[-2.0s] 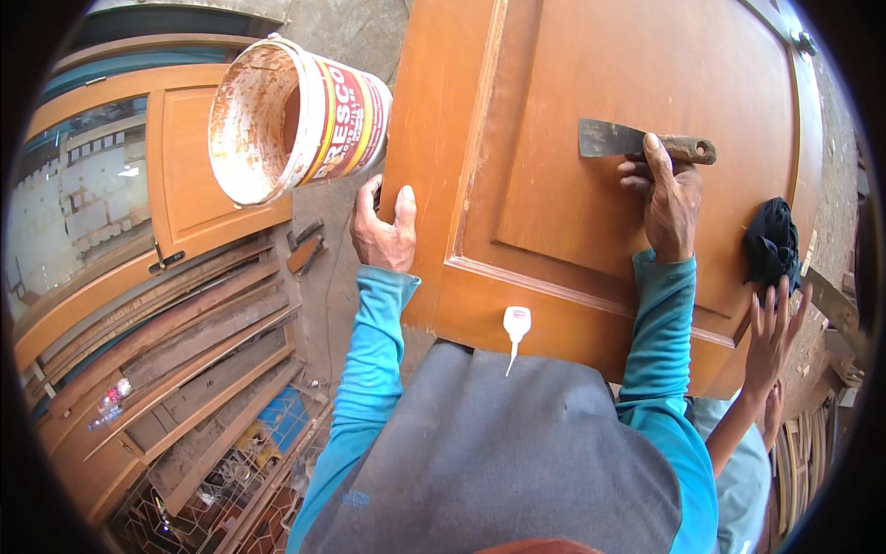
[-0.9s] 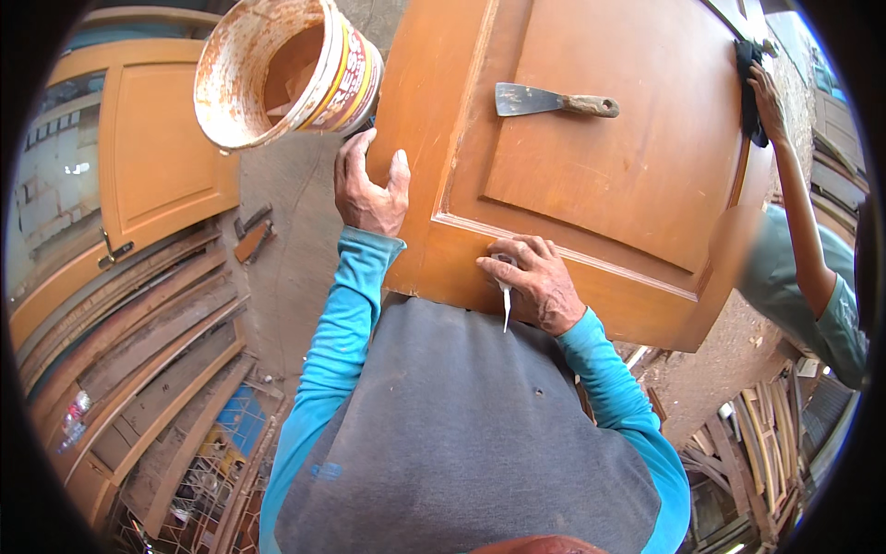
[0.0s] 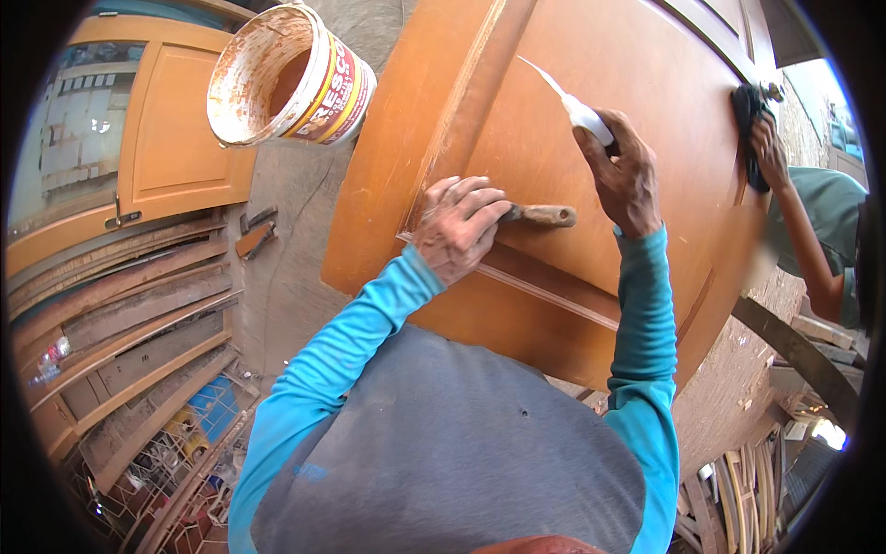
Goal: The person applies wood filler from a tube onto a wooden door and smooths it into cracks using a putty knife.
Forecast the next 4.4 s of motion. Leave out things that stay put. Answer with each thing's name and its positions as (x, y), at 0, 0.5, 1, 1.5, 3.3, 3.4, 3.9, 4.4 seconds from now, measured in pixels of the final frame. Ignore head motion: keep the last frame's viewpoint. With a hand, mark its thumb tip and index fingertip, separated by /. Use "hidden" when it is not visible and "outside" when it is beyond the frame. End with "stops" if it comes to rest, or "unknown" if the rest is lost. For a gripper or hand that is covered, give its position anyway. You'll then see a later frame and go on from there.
small white squeeze bottle with nozzle: (586, 120) (546, 79) (545, 75) (543, 75) (539, 81) stops
left hand: (489, 223)/(505, 202) (392, 226)/(369, 189) unknown
right hand: (580, 130)/(588, 115) (541, 77)/(545, 80) (538, 72)/(543, 78) (537, 72)/(539, 77) (534, 78)/(538, 84) stops

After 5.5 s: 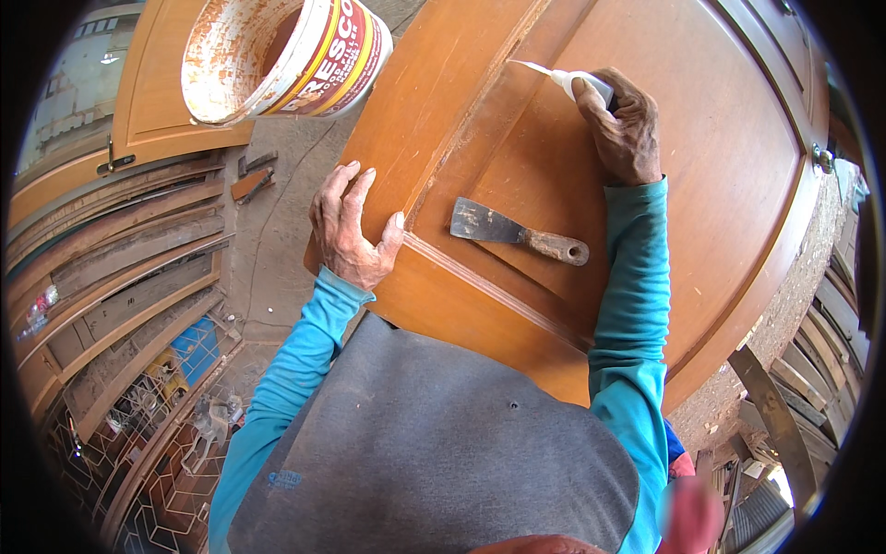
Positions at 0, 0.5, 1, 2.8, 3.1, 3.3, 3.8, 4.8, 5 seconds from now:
small white squeeze bottle with nozzle: (583, 86) (580, 89) (578, 93) (571, 99) (572, 100) (571, 102) (570, 102) (564, 108) (562, 108)
right hand: (577, 84)/(579, 89) (574, 89)/(576, 92) (572, 91)/(572, 93) (566, 96)/(567, 99) (566, 96)/(565, 101) (565, 99)/(567, 100) (563, 101)/(566, 101) (557, 109)/(558, 111) (556, 108)/(556, 108)

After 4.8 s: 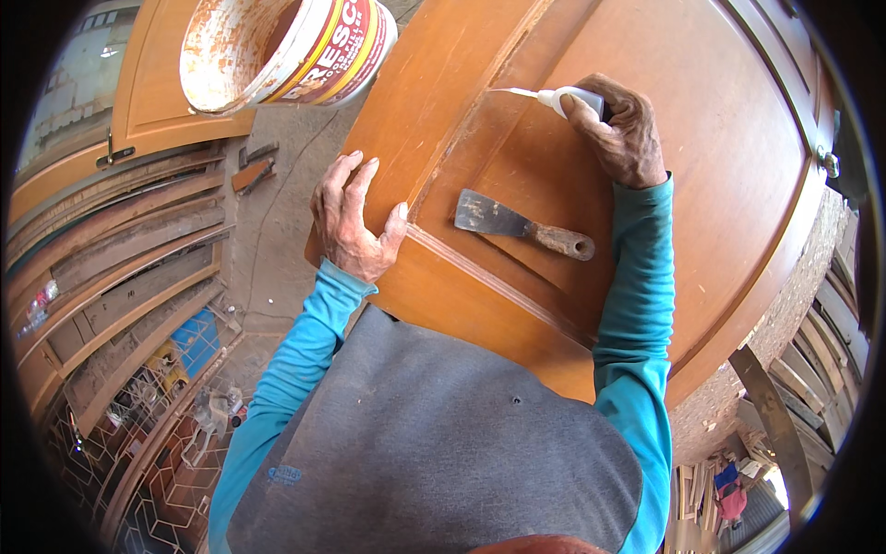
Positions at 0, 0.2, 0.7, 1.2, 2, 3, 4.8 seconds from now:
small white squeeze bottle with nozzle: (572, 101) (570, 101) (565, 106) (565, 104) (626, 41) (620, 36) (609, 49)
right hand: (565, 102)/(566, 103) (564, 101)/(564, 101) (557, 105)/(556, 107) (558, 104)/(557, 106) (618, 32)/(619, 45) (611, 31)/(608, 35) (604, 46)/(602, 54)

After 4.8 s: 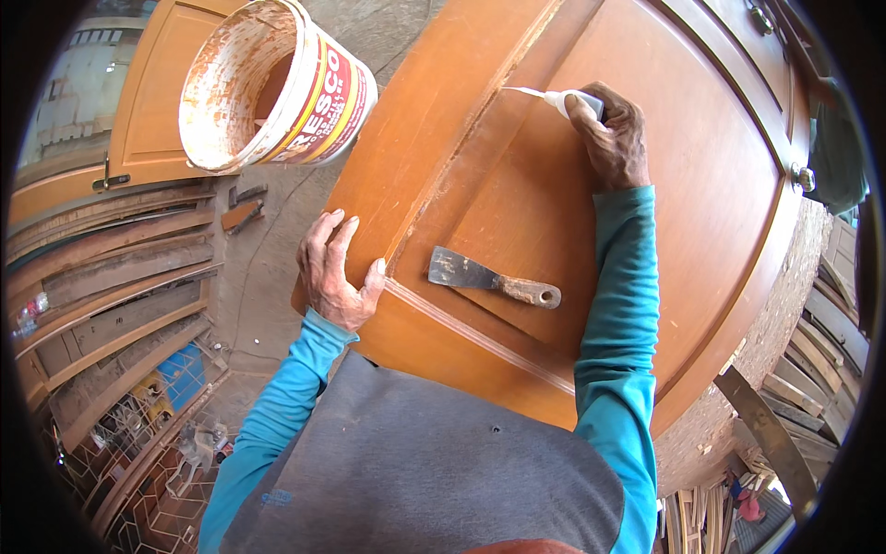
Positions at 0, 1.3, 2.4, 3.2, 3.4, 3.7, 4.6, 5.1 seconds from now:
putty knife with wooden handle: (494, 280) (494, 280) (494, 280) (494, 280) (494, 280) (508, 280) (297, 81) (294, 78)
small white squeeze bottle with nozzle: (573, 104) (577, 99) (637, 130) (628, 212) stops
left hand: (375, 264)/(352, 220) (372, 264)/(351, 218) (372, 261)/(351, 217) (351, 259)/(327, 208) (355, 248)/(334, 191) (369, 253)/(349, 188) (386, 259)/(375, 192) (388, 255)/(375, 191)
right hand: (570, 100)/(569, 107) (572, 94)/(572, 101) (630, 137)/(629, 126) (632, 255)/(649, 245) (566, 296)/(581, 264) (537, 304)/(542, 274) (332, 95)/(346, 93) (312, 107)/(345, 79)

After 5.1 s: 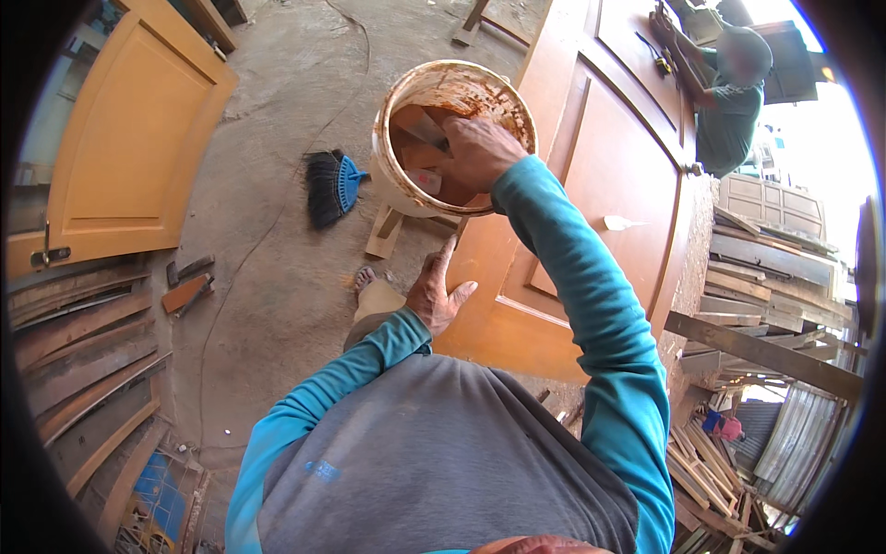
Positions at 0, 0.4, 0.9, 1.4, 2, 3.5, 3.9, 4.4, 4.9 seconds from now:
putty knife with wooden handle: (440, 138) (452, 134) (443, 116) (422, 122) (447, 113) (594, 111) (590, 110) stops
left hand: (473, 285)/(449, 236) (468, 284)/(447, 234) (460, 282)/(438, 234) (457, 279)/(426, 234) (456, 280)/(428, 235) (462, 245)/(427, 212) stops
right hand: (437, 165)/(450, 143) (433, 164)/(457, 139) (434, 153)/(444, 135) (429, 145)/(434, 133) (450, 141)/(458, 130) (598, 111)/(601, 112) (590, 112)/(592, 107) stops

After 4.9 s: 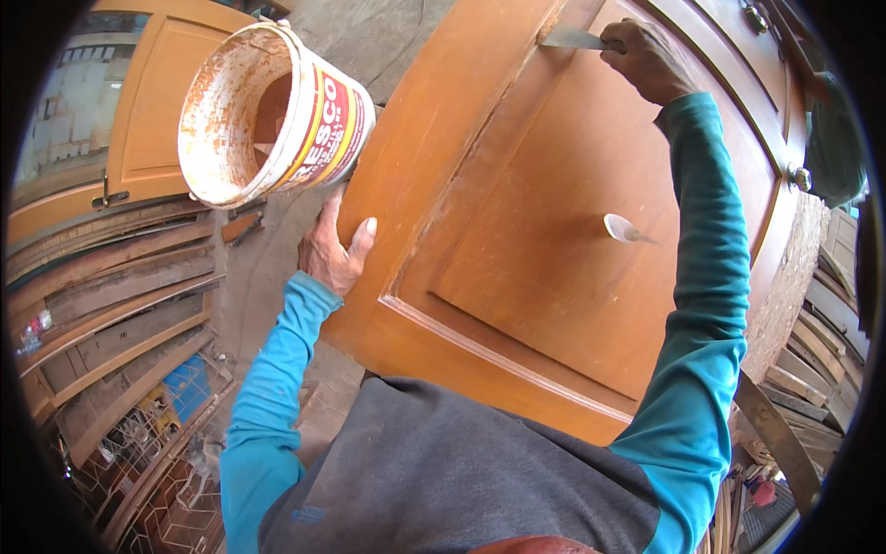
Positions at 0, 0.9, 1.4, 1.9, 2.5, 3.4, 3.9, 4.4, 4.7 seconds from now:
putty knife with wooden handle: (597, 43) (596, 53) (595, 54) (594, 61) (587, 66) (586, 68) (586, 80) (617, 66) (606, 65)
right hand: (609, 50)/(613, 42) (606, 65)/(610, 57) (607, 62)/(610, 53) (609, 70)/(613, 61) (600, 77)/(603, 67) (600, 79)/(601, 68) (597, 94)/(600, 81) (621, 79)/(623, 65) (608, 78)/(611, 64)

